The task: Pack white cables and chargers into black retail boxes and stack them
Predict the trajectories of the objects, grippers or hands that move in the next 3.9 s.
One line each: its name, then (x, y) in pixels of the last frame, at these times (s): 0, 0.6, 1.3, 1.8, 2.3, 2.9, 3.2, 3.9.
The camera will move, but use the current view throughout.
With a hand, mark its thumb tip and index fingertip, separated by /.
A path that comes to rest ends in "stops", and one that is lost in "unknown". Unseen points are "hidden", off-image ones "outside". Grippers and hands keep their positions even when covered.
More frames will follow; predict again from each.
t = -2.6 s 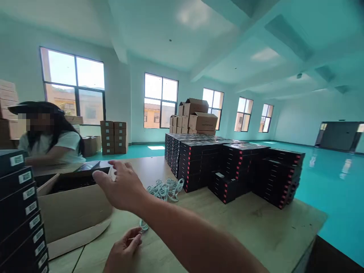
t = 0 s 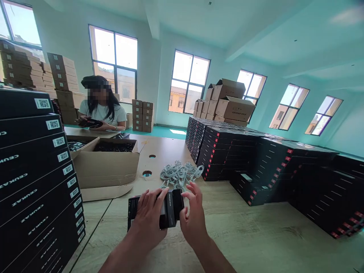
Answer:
black retail box: (155, 211) (146, 203) (116, 217) stops
white charger in clear plastic tray: hidden (191, 188) (169, 237) (167, 245) stops
coiled white cable: hidden hidden (181, 190) (183, 181) (172, 218) (171, 205) (175, 205) (172, 204)
left hand: (160, 218)/(169, 191) (152, 206)/(158, 185) (170, 241)/(179, 217) (169, 209)/(172, 210) (174, 208)/(171, 220) (170, 204)/(164, 222) (173, 205)/(164, 223) (176, 209)/(173, 214)
right hand: (184, 212)/(178, 196) (202, 186)/(202, 189) (181, 191)/(183, 194) (182, 179)/(182, 175) (176, 200)/(174, 199) (193, 189)/(194, 182) (187, 196)/(183, 194) (175, 201)/(173, 205)

